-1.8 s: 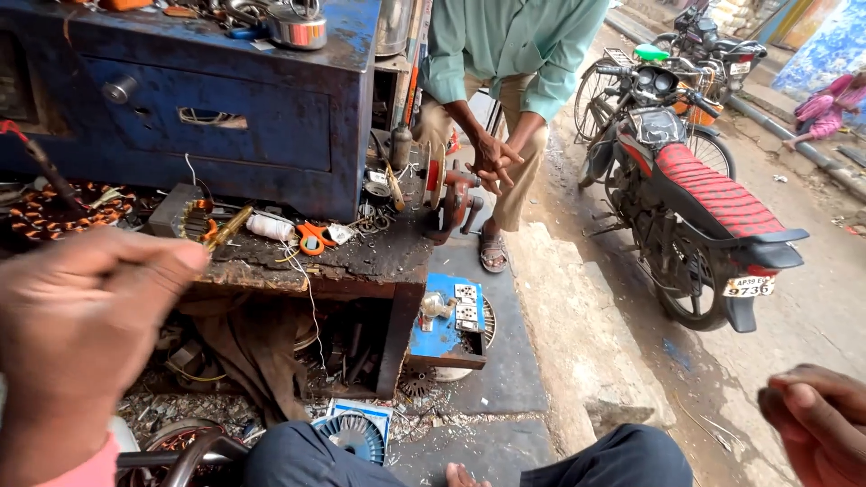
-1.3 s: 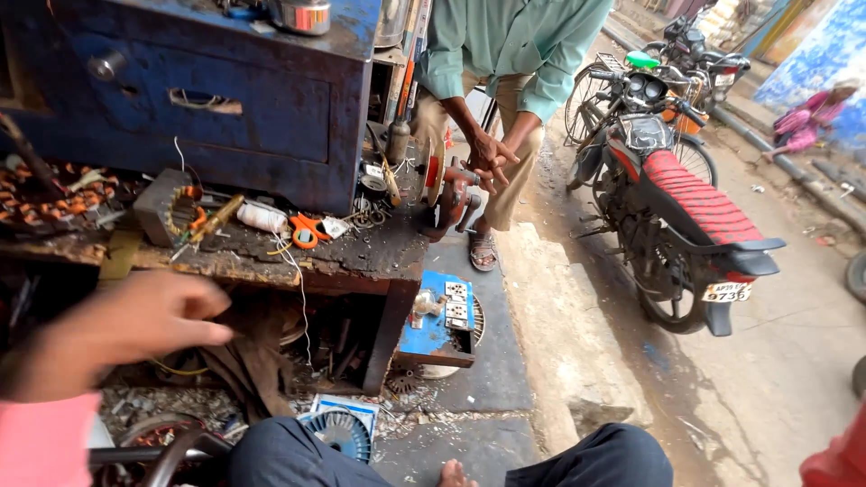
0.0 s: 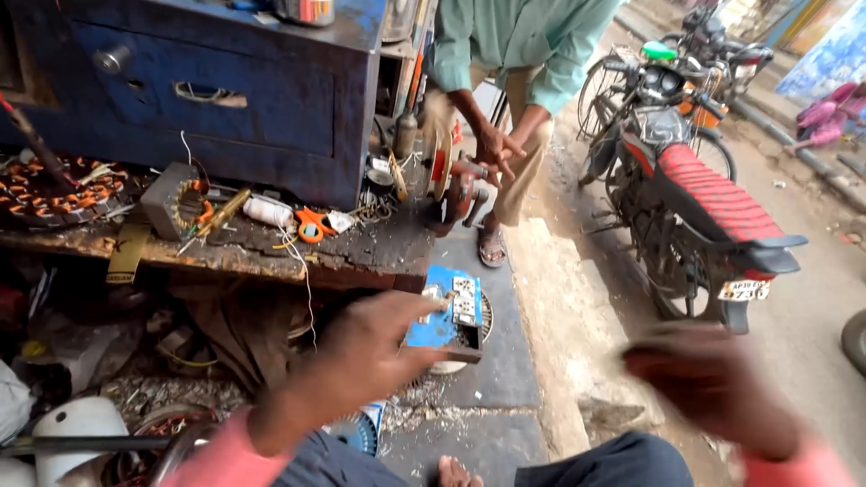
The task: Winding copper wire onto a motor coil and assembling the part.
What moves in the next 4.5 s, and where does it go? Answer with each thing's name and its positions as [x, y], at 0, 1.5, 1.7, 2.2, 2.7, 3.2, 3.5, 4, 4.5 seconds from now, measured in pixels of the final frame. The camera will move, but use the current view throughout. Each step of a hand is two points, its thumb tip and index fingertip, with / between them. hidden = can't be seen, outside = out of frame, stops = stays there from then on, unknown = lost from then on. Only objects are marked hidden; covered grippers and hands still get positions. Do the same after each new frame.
thin copper wire: hidden [452, 260] [459, 233] [457, 220] [442, 145] hidden hidden hidden [444, 154]
left hand: [439, 366]/[436, 314] [447, 262]/[451, 248] [449, 237]/[455, 214] [448, 218]/[444, 213] [424, 154]/[421, 155] [416, 151]/[426, 152] [423, 153]/[425, 153] [428, 156]/[426, 154] [435, 165]/[435, 164]
right hand: [644, 375]/[634, 360] [460, 278]/[454, 292] [468, 252]/[461, 266] [474, 218]/[469, 237] [458, 134]/[464, 143] [454, 130]/[458, 133] [450, 131]/[454, 134] [452, 133]/[453, 136] [454, 127]/[458, 127]

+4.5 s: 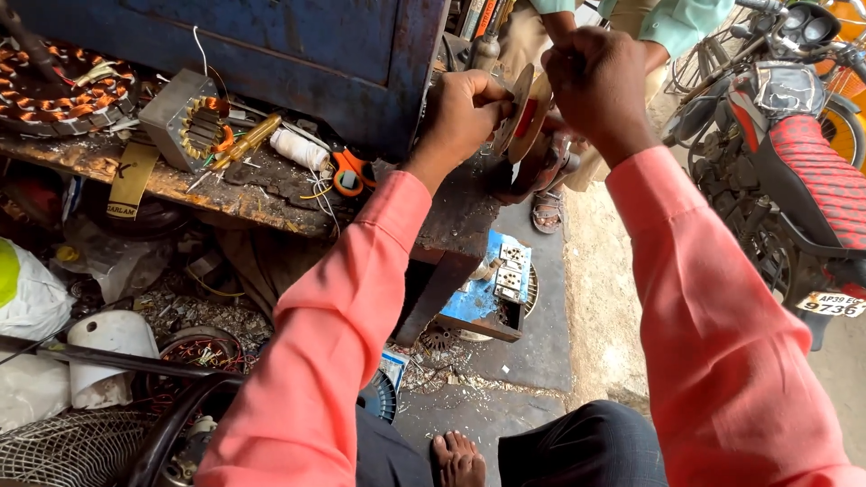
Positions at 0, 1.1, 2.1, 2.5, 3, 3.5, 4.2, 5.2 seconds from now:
metal crank handle of the coil winder: [563, 170] [563, 170] [563, 170] [594, 142] [597, 158] [570, 165] [570, 163] [565, 170]
thin copper wire: [528, 92] [508, 160] [522, 183] [502, 205] [493, 203] [489, 218] [490, 205] [496, 173]
left hand: [511, 105]/[511, 103] [506, 88]/[510, 104] [504, 176]/[491, 153] [488, 256]/[493, 241] [471, 257]/[480, 247] [468, 259]/[478, 250] [470, 258]/[479, 246] [479, 207]/[484, 186]
right hand: [552, 57]/[557, 56] [514, 193]/[511, 184] [558, 179]/[554, 178] [589, 120]/[588, 114] [637, 155]/[627, 164] [562, 182]/[560, 166] [553, 172]/[552, 165] [542, 202]/[541, 202]

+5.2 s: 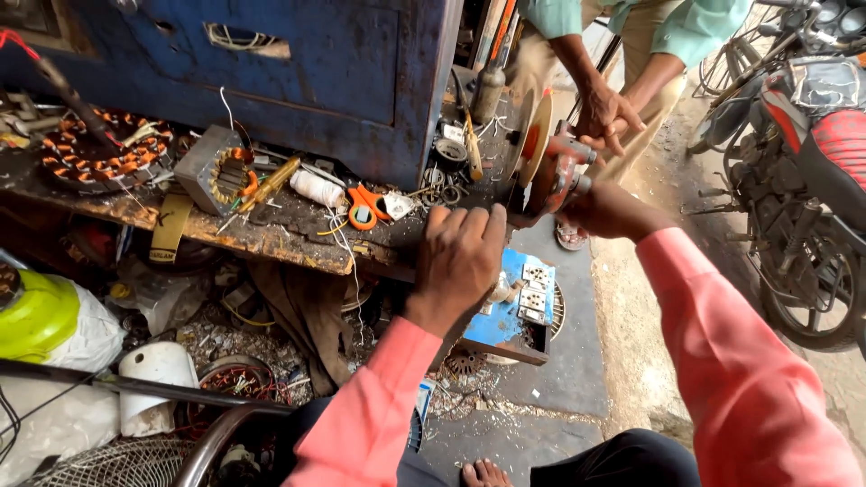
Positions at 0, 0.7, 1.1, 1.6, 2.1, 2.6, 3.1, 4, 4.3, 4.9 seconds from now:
metal crank handle of the coil winder: [579, 188] [601, 191] [583, 180] [596, 196] [602, 139] [588, 182] [611, 154] [608, 165] stops
tan winding spool with red core: [532, 138] [537, 143] [531, 137] [538, 138] [539, 141] [539, 134] [535, 146] [540, 157] stops
left hand: [495, 229]/[499, 209] [499, 230]/[501, 210] [498, 229]/[500, 211] [502, 231]/[501, 209] [505, 234]/[504, 212] [505, 230]/[503, 211] [502, 229]/[495, 232] [495, 229]/[501, 226] [486, 230]/[492, 230] [486, 231]/[490, 231]
right hand: [563, 219]/[562, 219] [640, 189]/[628, 183] [575, 201]/[588, 179] [631, 201]/[614, 201] [624, 134]/[618, 132] [570, 208]/[566, 204] [631, 168]/[635, 137] [857, 340]/[815, 320] [481, 410]/[474, 402] [395, 446]/[398, 422]

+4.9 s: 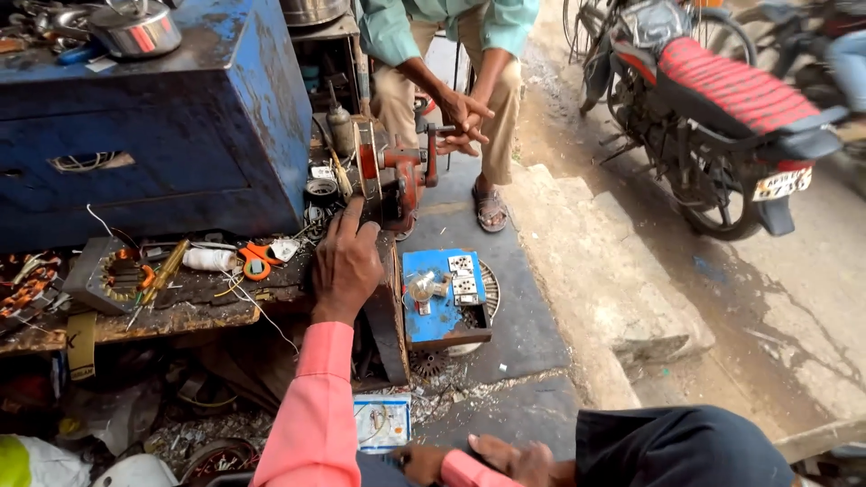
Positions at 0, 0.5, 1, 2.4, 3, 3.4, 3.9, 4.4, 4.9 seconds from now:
metal crank handle of the coil winder: [432, 149] [432, 149] [432, 149] [432, 149] [427, 132] [427, 149] [447, 195] [440, 131] [437, 130]
tan winding spool with red core: [368, 162] [368, 162] [368, 162] [368, 162] [361, 153] [351, 147] [377, 146] [372, 147] [382, 148]
left hand: [365, 236]/[368, 234] [366, 232]/[366, 233] [368, 228]/[368, 231] [368, 225]/[368, 225] [372, 231]/[367, 237] [368, 227]/[362, 229] [369, 227]/[366, 220] stops
right hand: [394, 477]/[393, 453] [420, 476]/[406, 462] [487, 274]/[505, 275] [528, 264]/[527, 244] [450, 104]/[444, 96] [463, 138]/[461, 140] [469, 226]/[466, 223] [462, 124]/[465, 128] [459, 113]/[452, 119]

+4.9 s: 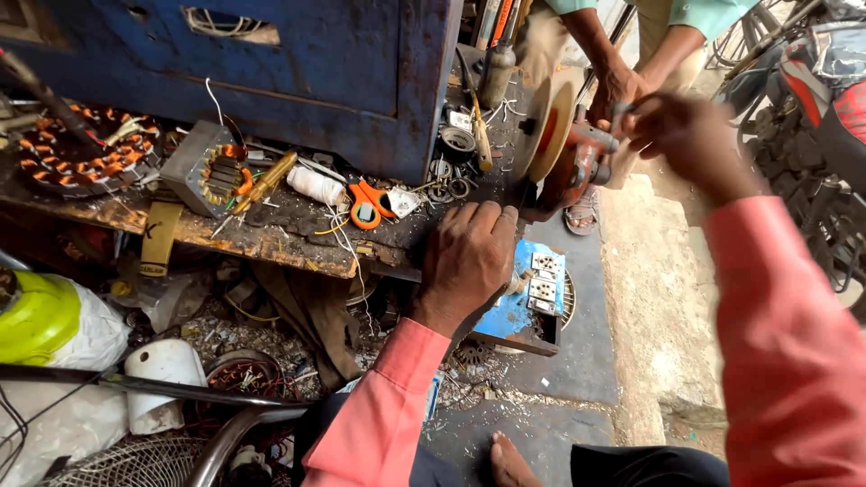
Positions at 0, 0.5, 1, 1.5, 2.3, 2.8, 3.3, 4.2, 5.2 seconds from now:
metal crank handle of the coil winder: [617, 127] [614, 133] [620, 126] [631, 117] [616, 161] [615, 132] [635, 121] [616, 133] [626, 123]
right hand: [649, 114]/[633, 116] [643, 115]/[632, 126] [657, 112]/[639, 121] [663, 104]/[649, 121] [613, 160]/[612, 159] [637, 123]/[630, 138] [664, 123]/[649, 133] [632, 137]/[626, 141] [655, 109]/[637, 124]

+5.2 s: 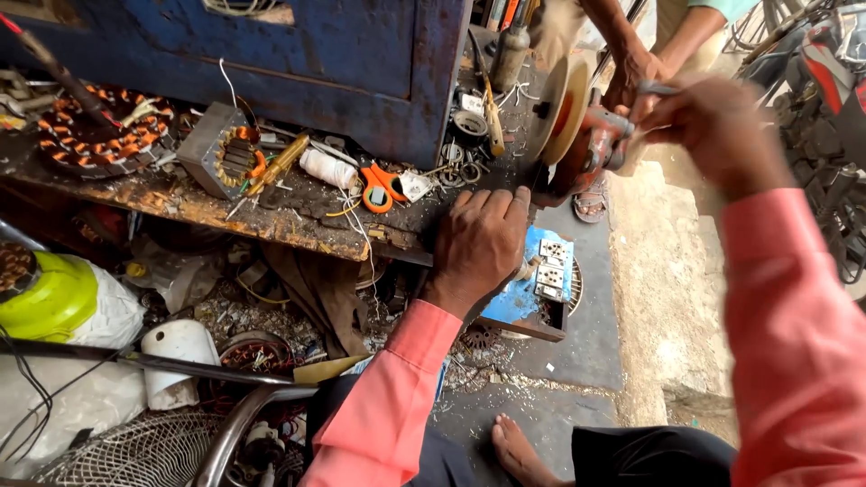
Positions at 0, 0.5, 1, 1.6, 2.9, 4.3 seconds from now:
metal crank handle of the coil winder: [641, 108] [654, 121] [666, 138] [609, 195] [656, 118] [623, 116]
right hand: [671, 94]/[653, 109] [697, 91]/[678, 123] [681, 131]/[669, 151] [623, 208]/[613, 220] [682, 107]/[670, 129] [647, 113]/[640, 110]

